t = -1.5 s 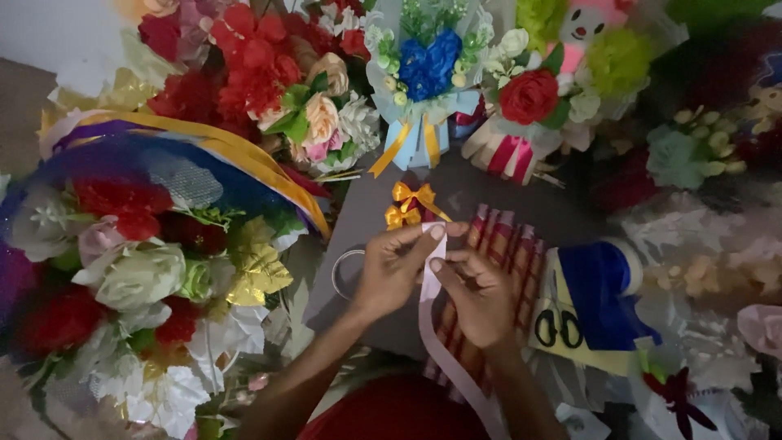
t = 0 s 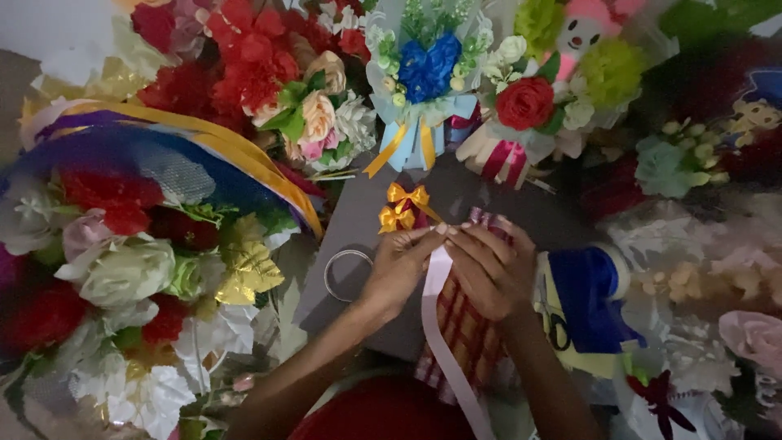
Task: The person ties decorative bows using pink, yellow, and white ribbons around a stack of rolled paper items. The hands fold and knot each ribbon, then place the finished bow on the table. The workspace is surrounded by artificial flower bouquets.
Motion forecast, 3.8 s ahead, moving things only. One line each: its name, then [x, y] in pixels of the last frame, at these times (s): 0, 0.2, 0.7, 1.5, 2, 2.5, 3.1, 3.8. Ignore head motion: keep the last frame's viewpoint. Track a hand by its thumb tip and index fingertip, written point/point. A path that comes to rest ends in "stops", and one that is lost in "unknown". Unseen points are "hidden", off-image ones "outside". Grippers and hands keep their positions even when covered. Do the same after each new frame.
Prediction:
pale pink ribbon: [430, 318] [433, 319] [451, 311] [484, 268] [458, 290] [454, 266] [482, 288] [473, 302]
left hand: [444, 230]/[454, 245] [438, 229]/[438, 255] [444, 246]/[434, 271] [449, 280]/[441, 307] [461, 281]/[469, 300] [450, 251]/[460, 277] [490, 241]/[499, 216] [489, 222]/[488, 185]
right hand: [453, 252]/[448, 241] [450, 251]/[448, 240] [456, 241]/[459, 230] [521, 220]/[511, 225] [450, 274]/[437, 256] [457, 280]/[442, 269] [498, 330]/[474, 339] [478, 390]/[473, 381]

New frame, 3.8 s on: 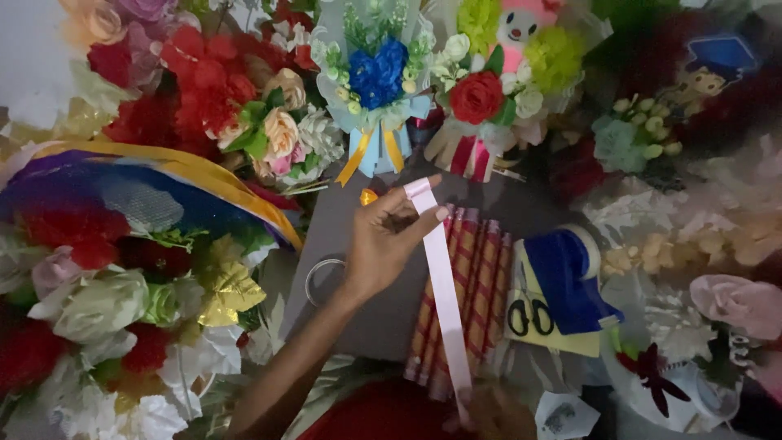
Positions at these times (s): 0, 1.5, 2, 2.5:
pale pink ribbon: [445, 293] [424, 265] [483, 294] [458, 167]
left hand: [440, 213]/[437, 177] [432, 225]/[425, 181] [435, 252]/[433, 212] [445, 313]/[452, 268]
right hand: [464, 380]/[462, 372] [426, 298]/[423, 307] [492, 309]/[497, 318] [477, 152]/[463, 164]

